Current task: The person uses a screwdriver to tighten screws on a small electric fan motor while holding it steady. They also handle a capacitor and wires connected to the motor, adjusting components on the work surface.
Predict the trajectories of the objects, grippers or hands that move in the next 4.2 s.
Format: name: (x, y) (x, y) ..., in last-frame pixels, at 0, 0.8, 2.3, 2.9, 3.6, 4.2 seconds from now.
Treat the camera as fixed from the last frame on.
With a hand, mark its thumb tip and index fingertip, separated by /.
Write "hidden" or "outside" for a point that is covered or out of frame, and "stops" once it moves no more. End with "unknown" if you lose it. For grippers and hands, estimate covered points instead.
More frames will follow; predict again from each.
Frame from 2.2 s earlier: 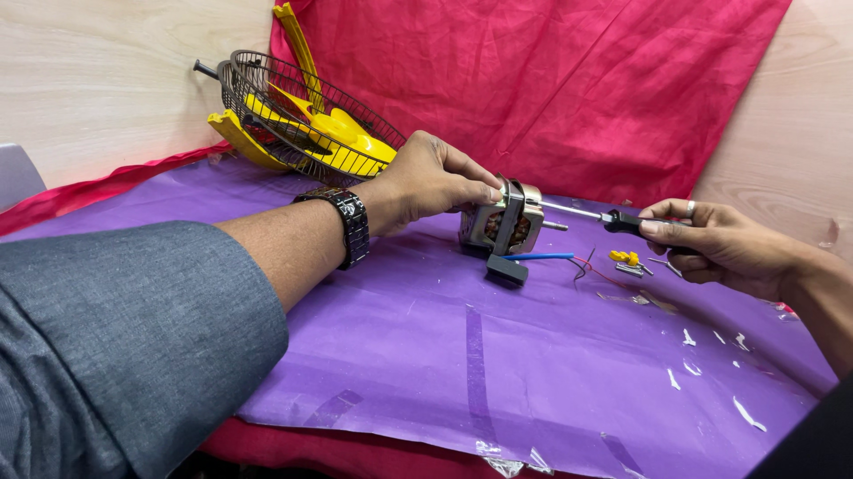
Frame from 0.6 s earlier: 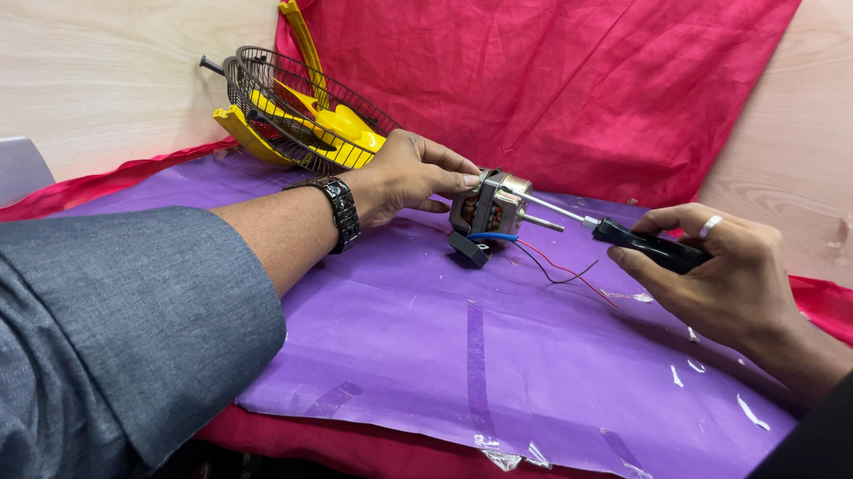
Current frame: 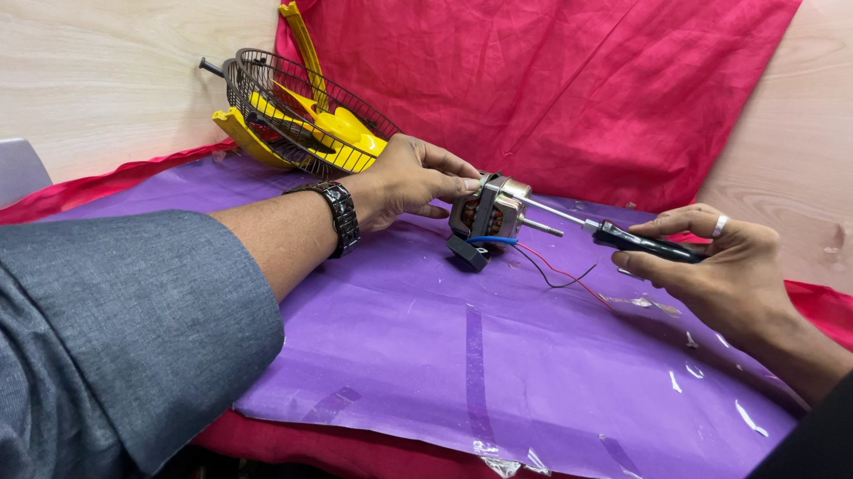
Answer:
black-handled screwdriver: (602, 232) (608, 210) (600, 183) (604, 163) (607, 164) (604, 195)
metal fan motor with attached capacitor and wires: (489, 212) (497, 215) (509, 205) stops
left hand: (475, 186)/(477, 182) (489, 188)/(491, 184) (503, 189)/(499, 182) stops
right hand: (632, 261)/(636, 238) (660, 196)/(661, 206) (644, 151)/(647, 175) (660, 129)/(653, 142) (665, 129)/(669, 140) (664, 182)/(658, 196)

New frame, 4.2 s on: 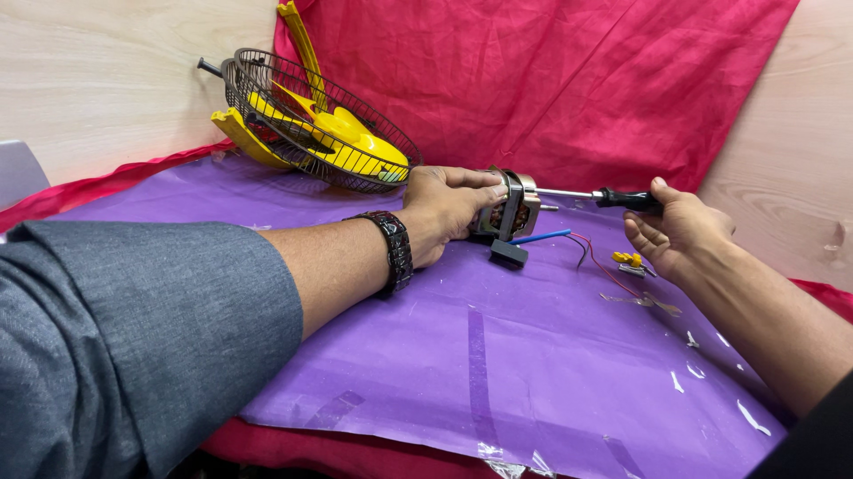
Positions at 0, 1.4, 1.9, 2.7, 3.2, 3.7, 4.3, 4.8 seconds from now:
right hand: (659, 184)/(653, 198) (667, 180)/(665, 195) (667, 178)/(663, 192) (673, 191)/(665, 199) (673, 178)/(667, 192) (680, 179)/(671, 189) (667, 179)/(666, 193) (674, 166)/(671, 182)

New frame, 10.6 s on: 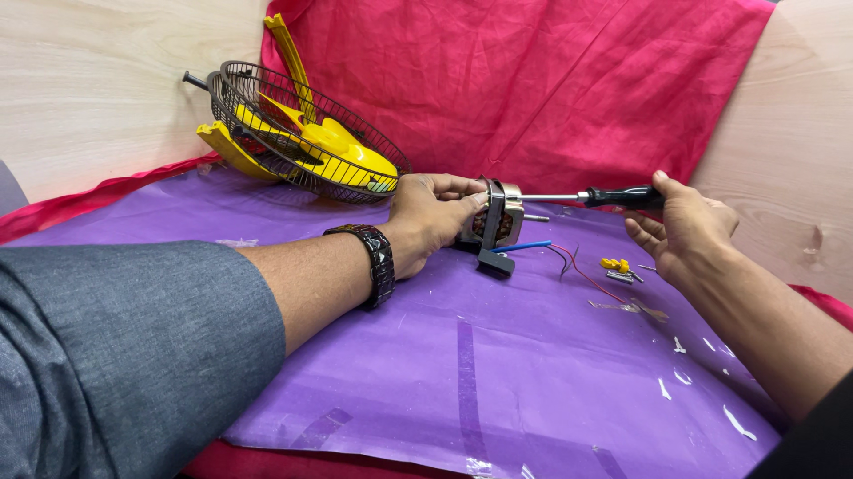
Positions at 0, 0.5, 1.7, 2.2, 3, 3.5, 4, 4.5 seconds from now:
right hand: (658, 174)/(656, 191) (663, 183)/(665, 196) (657, 186)/(660, 196) (653, 179)/(652, 196) (659, 183)/(654, 196) (664, 188)/(658, 195) (650, 184)/(651, 203) (654, 193)/(653, 203)

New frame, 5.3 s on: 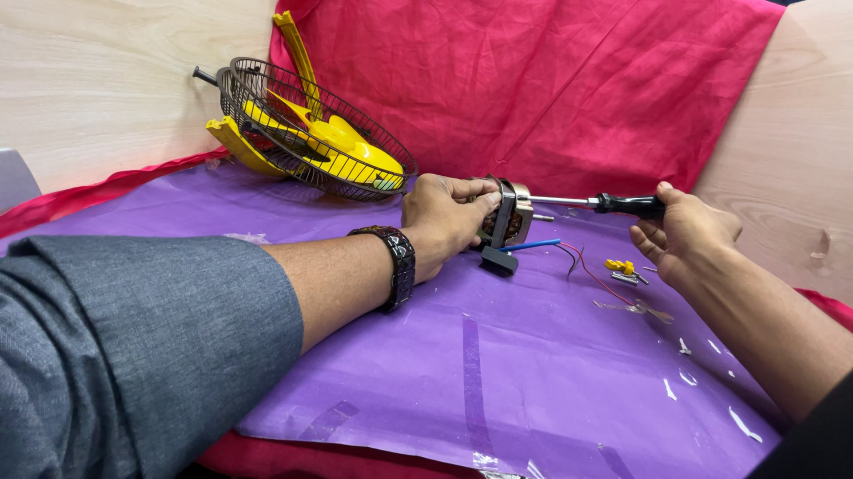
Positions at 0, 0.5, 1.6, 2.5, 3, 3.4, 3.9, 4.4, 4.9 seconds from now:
right hand: (664, 188)/(660, 202) (665, 182)/(663, 198) (660, 175)/(663, 192) (663, 175)/(666, 191) (673, 180)/(671, 191) (667, 179)/(668, 189) (662, 171)/(665, 188) (665, 177)/(664, 193) (666, 180)/(667, 189)

